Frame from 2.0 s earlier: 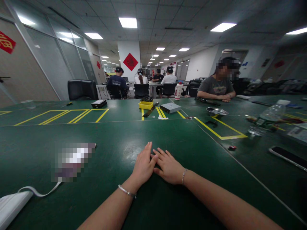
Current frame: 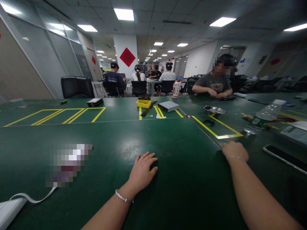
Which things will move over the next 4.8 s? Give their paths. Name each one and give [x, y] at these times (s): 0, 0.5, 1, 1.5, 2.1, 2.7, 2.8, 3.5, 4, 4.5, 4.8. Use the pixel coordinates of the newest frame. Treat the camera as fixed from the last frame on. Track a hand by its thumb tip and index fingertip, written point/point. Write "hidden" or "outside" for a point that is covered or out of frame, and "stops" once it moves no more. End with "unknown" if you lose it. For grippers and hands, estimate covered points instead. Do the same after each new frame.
small black and silver component: hidden [166, 149] [150, 159] [151, 159] [149, 159] [151, 161] [151, 160] [152, 160] [154, 163] [153, 163] [152, 162]
small red plastic cap: [228, 146] [228, 146] [228, 146] [203, 149] [157, 153] [159, 153] [158, 153] [157, 151] [156, 154] [154, 153] [153, 151]
left hand: [156, 168]/[158, 160] [154, 161]/[155, 153] [152, 164]/[154, 156] [152, 162]/[152, 155] [153, 164]/[152, 158] [154, 165]/[154, 159] [153, 163]/[153, 158] [152, 164]/[152, 160] [155, 166]/[155, 163] [154, 165]/[153, 163] [153, 164]/[152, 162]
right hand: [225, 143]/[227, 146] [167, 153]/[165, 149] [180, 149]/[179, 144] [221, 148]/[218, 147] [160, 155]/[158, 155] [161, 156]/[161, 155] [161, 157]/[161, 156] [159, 158]/[159, 156] [156, 160]/[157, 161] [160, 158]/[155, 161] [159, 158]/[153, 160]

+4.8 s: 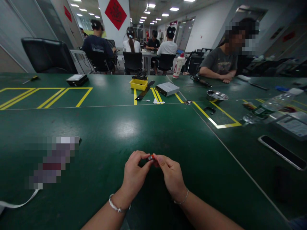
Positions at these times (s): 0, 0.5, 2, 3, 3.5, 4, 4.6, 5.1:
small black and silver component: [150, 158] [150, 159] [238, 148] hidden hidden [206, 141] [182, 149] [153, 159]
small red plastic cap: [153, 157] [154, 160] [241, 148] [241, 148] [241, 148] [241, 148] [241, 148] [210, 157]
left hand: [151, 160]/[150, 158] [151, 161]/[151, 160] [151, 158]/[152, 149] [157, 169]/[159, 156] [156, 169]/[159, 157] [157, 165]/[159, 158] [156, 159]/[159, 160] [154, 158]/[156, 152]
right hand: [158, 157]/[151, 158] [159, 158]/[151, 159] [182, 148]/[181, 138] [230, 145]/[228, 138] [230, 143]/[229, 141] [206, 144]/[204, 139] [186, 146]/[184, 137] [231, 147]/[226, 142]

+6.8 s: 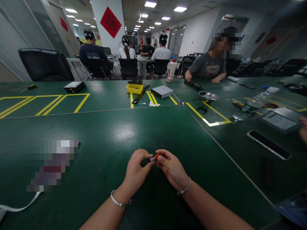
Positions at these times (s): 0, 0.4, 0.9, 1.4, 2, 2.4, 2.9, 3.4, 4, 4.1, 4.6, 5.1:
small black and silver component: [153, 159] [153, 161] [152, 160] [151, 160] [151, 161] [152, 160] [151, 161] [206, 134] [212, 136] [214, 137] [221, 139] hidden
small red plastic cap: [157, 157] [156, 158] [154, 158] [154, 158] [154, 158] [155, 158] [154, 159] [208, 133] [215, 136] [216, 136] [224, 139] hidden
left hand: [152, 162]/[153, 159] [152, 162]/[153, 161] [151, 162]/[152, 162] [151, 162]/[152, 162] [152, 162]/[151, 162] [150, 162]/[151, 162] [151, 162]/[151, 162] [149, 157]/[147, 150] [148, 157]/[149, 151] [148, 158]/[149, 150] [153, 164]/[154, 150] [151, 165]/[156, 162]
right hand: [158, 157]/[157, 153] [159, 156]/[154, 157] [158, 158]/[152, 156] [158, 159]/[152, 157] [157, 159]/[152, 157] [160, 157]/[154, 158] [154, 162]/[152, 160] [207, 134]/[206, 132] [217, 136]/[221, 132] [204, 136]/[207, 129] [157, 168]/[152, 151] [201, 138]/[198, 129]

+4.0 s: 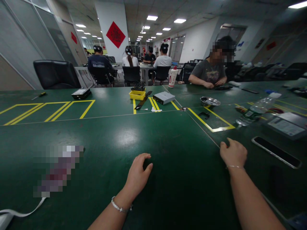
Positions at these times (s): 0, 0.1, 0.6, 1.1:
small black and silver component: [215, 143] [216, 144] [223, 146] hidden
small red plastic cap: [218, 143] [219, 143] [226, 146] hidden
left hand: [150, 164]/[151, 157] [151, 165]/[152, 157] [155, 171]/[156, 156] [153, 172]/[158, 169]
right hand: [220, 143]/[224, 139] [207, 142]/[210, 135] [159, 175]/[155, 157] [204, 144]/[201, 135]

